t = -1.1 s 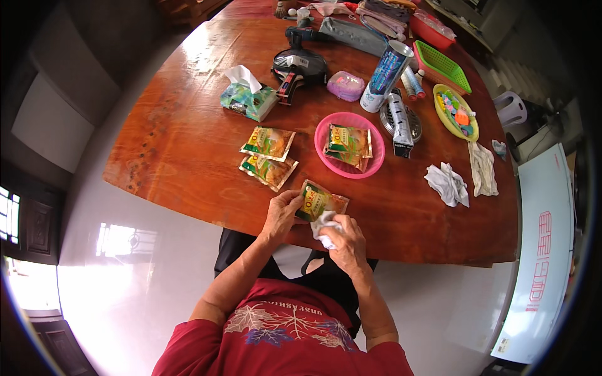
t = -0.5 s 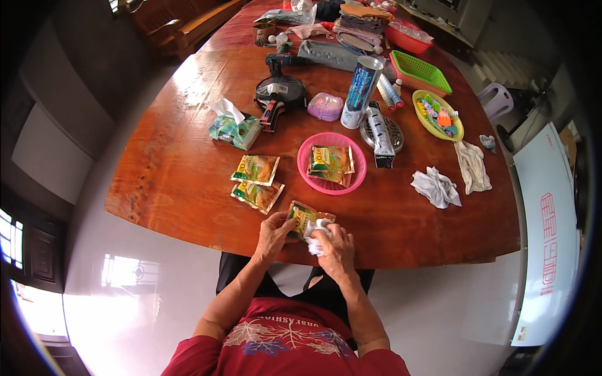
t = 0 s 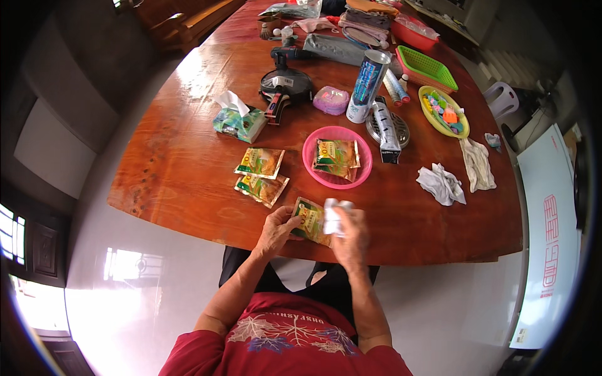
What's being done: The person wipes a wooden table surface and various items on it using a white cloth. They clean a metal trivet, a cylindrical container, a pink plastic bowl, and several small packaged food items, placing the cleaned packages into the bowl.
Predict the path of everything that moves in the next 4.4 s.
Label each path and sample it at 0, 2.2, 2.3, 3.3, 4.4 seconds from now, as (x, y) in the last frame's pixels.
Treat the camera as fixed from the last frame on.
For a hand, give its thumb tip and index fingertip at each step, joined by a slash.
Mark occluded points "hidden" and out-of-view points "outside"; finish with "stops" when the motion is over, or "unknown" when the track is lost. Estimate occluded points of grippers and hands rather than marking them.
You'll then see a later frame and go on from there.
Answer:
white wiping cloth: (334, 216) (358, 230) (357, 229) (355, 228) (311, 213)
green and orange food packet: (313, 221) (317, 205) (318, 197) (335, 158) (335, 158)
green and orange food packet: (261, 162) (261, 162) (261, 162) (258, 164) (303, 219)
left hand: (299, 214)/(302, 209) (296, 200)/(300, 196) (299, 193)/(302, 189) (249, 164)/(245, 162) (304, 216)/(306, 206)
right hand: (336, 228)/(335, 208) (357, 241)/(360, 222) (357, 241)/(360, 222) (355, 237)/(359, 221) (311, 228)/(316, 202)

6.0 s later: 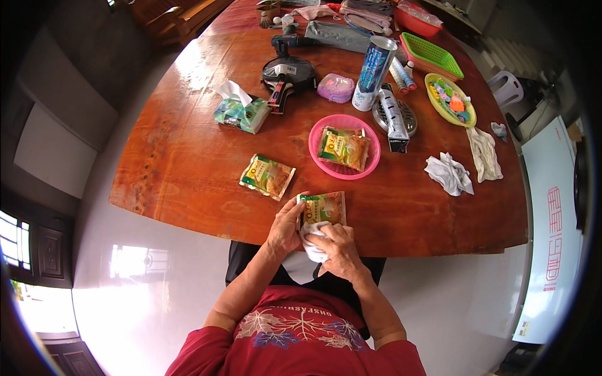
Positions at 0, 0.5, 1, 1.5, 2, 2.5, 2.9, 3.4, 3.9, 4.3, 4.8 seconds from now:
white wiping cloth: (313, 241) (319, 208) (330, 239) (312, 219) (304, 232) (338, 196) (316, 237) (333, 218) (322, 200) (323, 205) (303, 214)
green and orange food packet: (323, 210) (308, 206) (321, 212) (324, 203) (322, 208) (317, 211) (323, 209) (317, 212) (311, 218) (311, 225) (323, 212)
left hand: (303, 201)/(310, 193) (307, 201)/(310, 195) (308, 207)/(309, 197) (303, 200)/(310, 196) (299, 200)/(310, 201) (303, 203)/(309, 198) (308, 205)/(311, 197) (309, 234)/(320, 230) (304, 235)/(310, 231) (300, 234)/(304, 228) (303, 248)/(302, 235)
right hand: (320, 253)/(309, 237) (325, 224)/(323, 196) (338, 250)/(329, 228) (318, 233)/(310, 210) (303, 242)/(293, 225) (335, 213)/(341, 185) (319, 249)/(311, 231) (336, 231)/(331, 212) (325, 214)/(317, 197) (327, 220)/(320, 204) (304, 225)/(301, 210)

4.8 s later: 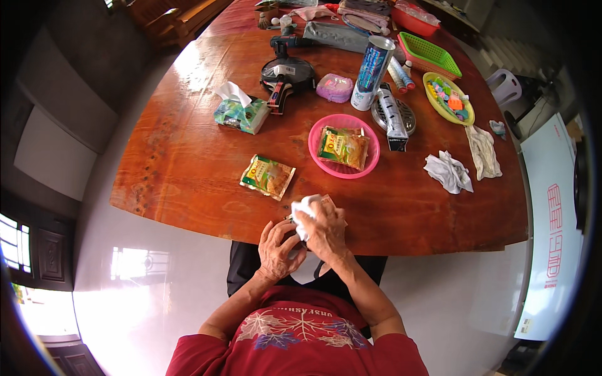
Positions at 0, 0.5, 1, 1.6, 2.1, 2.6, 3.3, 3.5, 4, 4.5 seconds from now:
white wiping cloth: (304, 213) (334, 235) (341, 234) (336, 232) (336, 220) (330, 237) (319, 232) (304, 214) (309, 200) (297, 202)
green and orange food packet: (324, 211) (316, 221) (318, 220) (313, 213) (313, 214) (315, 212) (312, 205) (313, 197) (302, 215) (315, 198)
left hand: (305, 247)/(304, 235) (304, 238)/(303, 230) (326, 203)/(321, 198) (297, 199)/(296, 193) (296, 201)/(296, 195) (296, 201)/(295, 195) (294, 199)/(296, 195) (294, 200)/(301, 196) (292, 200)/(300, 194) (287, 196)/(304, 192)
right hand: (305, 224)/(302, 209) (334, 245)/(330, 228) (342, 243)/(338, 228) (336, 241)/(335, 228) (338, 234)/(337, 216) (325, 251)/(326, 243) (321, 249)/(316, 230) (310, 228)/(301, 210) (314, 218)/(308, 202) (306, 217)/(299, 198)

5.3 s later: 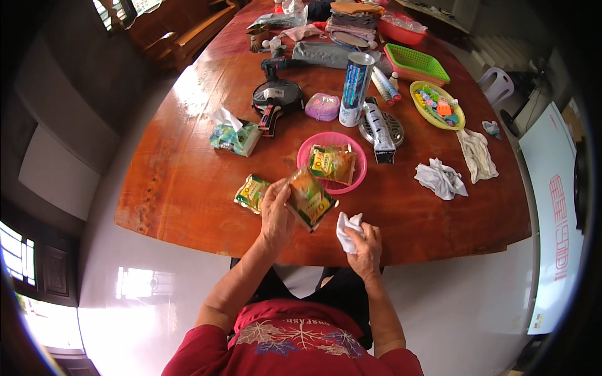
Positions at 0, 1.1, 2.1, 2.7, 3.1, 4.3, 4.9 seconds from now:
white wiping cloth: (348, 230) (345, 232) (337, 218) (305, 210) (322, 217) (307, 239) (316, 225)
green and orange food packet: (309, 198) (336, 146) stops
green and orange food packet: (254, 193) (254, 193) (291, 219) (281, 215) (294, 220) (306, 221) (301, 222)
left hand: (287, 187)/(288, 180) (334, 159)/(329, 146) (297, 247)/(295, 234) (298, 253)/(297, 236) (290, 226)/(289, 205) (297, 243)/(296, 217) (300, 242)/(294, 218)
right hand: (347, 243)/(346, 231) (346, 249)/(345, 231) (335, 229)/(335, 215) (308, 224)/(309, 200) (320, 232)/(319, 212) (311, 252)/(305, 233) (314, 243)/(319, 218)

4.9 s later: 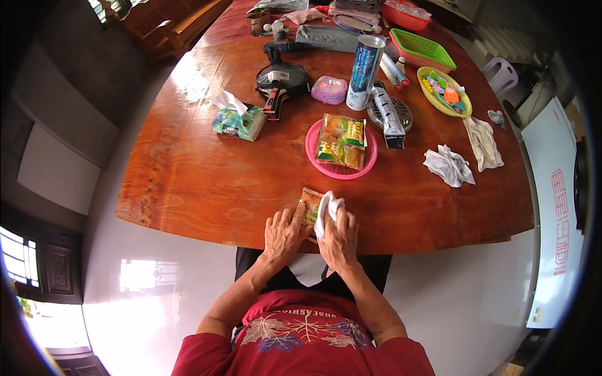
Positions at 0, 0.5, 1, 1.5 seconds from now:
white wiping cloth: (326, 211) (328, 206) (305, 233) (295, 236)
green and orange food packet: (313, 209) (311, 223) (313, 213) (318, 212)
left hand: (309, 229)/(303, 203) (312, 205)/(308, 194) stops
right hand: (323, 230)/(329, 203) (333, 225)/(330, 202) (313, 249)/(305, 239) (304, 247)/(293, 237)

